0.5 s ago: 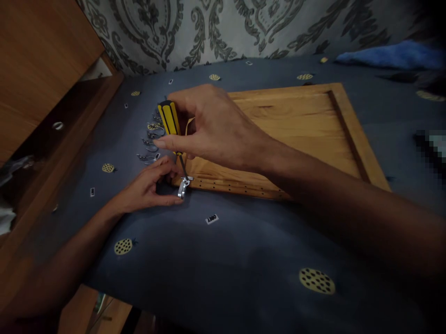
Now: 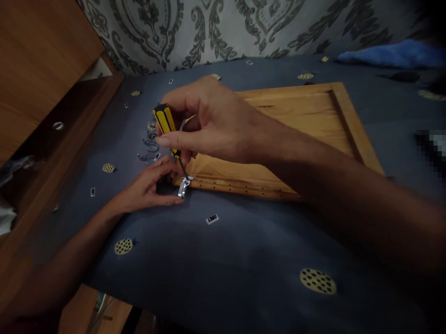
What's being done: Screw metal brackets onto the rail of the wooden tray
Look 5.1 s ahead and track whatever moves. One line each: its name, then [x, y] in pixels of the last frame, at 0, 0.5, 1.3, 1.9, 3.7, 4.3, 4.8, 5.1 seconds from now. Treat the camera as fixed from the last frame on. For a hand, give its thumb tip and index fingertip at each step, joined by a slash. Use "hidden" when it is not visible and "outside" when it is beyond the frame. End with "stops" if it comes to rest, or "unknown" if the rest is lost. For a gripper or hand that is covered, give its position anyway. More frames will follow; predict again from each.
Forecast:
yellow and black screwdriver: hidden hidden [181, 113] [176, 122] [175, 124] [180, 121] [176, 118] [174, 123]

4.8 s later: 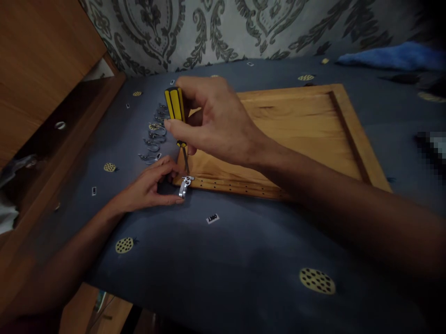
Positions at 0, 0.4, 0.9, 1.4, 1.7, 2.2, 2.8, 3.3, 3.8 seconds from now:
yellow and black screwdriver: [178, 119] [176, 124] [170, 133] [171, 136] [170, 135] [173, 127] [169, 127] [168, 133] [168, 134]
right hand: [166, 123]/[179, 120] [166, 129]/[180, 125] [161, 139]/[179, 134] [163, 149]/[179, 150] [162, 145]/[185, 143] [160, 134]/[183, 135] [154, 130]/[186, 130] [159, 135]/[184, 134] [159, 136]/[184, 135]

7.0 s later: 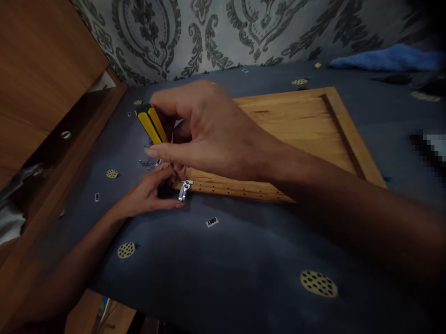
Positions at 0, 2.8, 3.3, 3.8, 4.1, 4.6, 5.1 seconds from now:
yellow and black screwdriver: [157, 137] hidden hidden [166, 152] [168, 155] [171, 143] [173, 133]

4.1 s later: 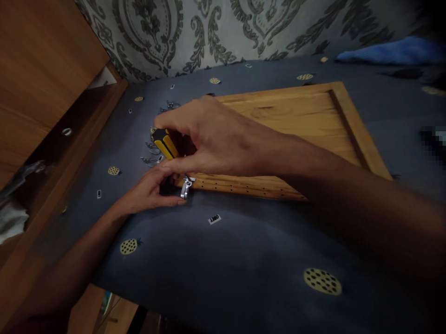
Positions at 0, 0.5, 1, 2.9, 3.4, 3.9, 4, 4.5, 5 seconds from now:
yellow and black screwdriver: [171, 151] [174, 139] [176, 129] hidden hidden [175, 128] [178, 110] [193, 125] [189, 133]

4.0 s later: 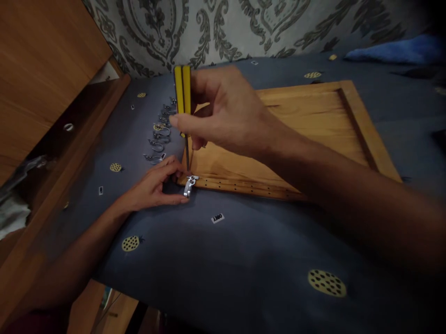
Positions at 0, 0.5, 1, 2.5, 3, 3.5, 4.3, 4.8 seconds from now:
yellow and black screwdriver: [184, 106] [199, 121] [195, 130] [189, 139] [189, 131] [202, 107] [193, 132] [193, 137]
right hand: [172, 123]/[186, 116] [185, 133]/[195, 137] [176, 145]/[192, 143] [170, 151]/[189, 151] [168, 143]/[194, 142] [177, 118]/[199, 126] [173, 144]/[193, 144] [174, 154]/[192, 152]

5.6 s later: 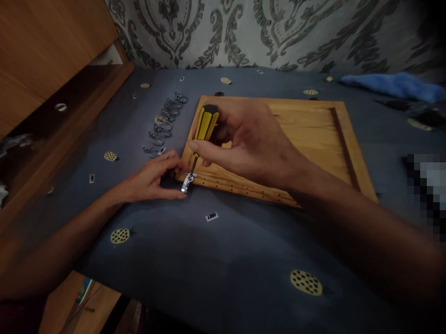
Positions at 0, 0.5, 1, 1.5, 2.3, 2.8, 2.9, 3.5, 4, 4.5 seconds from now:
yellow and black screwdriver: [204, 132] [202, 135] [200, 134] [192, 142] [188, 131] [190, 128] [190, 127] [207, 111] [199, 124] [196, 130]
right hand: [186, 145]/[200, 146] [186, 145]/[198, 148] [182, 146]/[195, 148] [179, 157]/[189, 154] [169, 142]/[193, 144] [165, 137]/[198, 138] [164, 136]/[198, 136] [164, 119]/[216, 123] [179, 132]/[204, 135] [177, 137]/[201, 138]

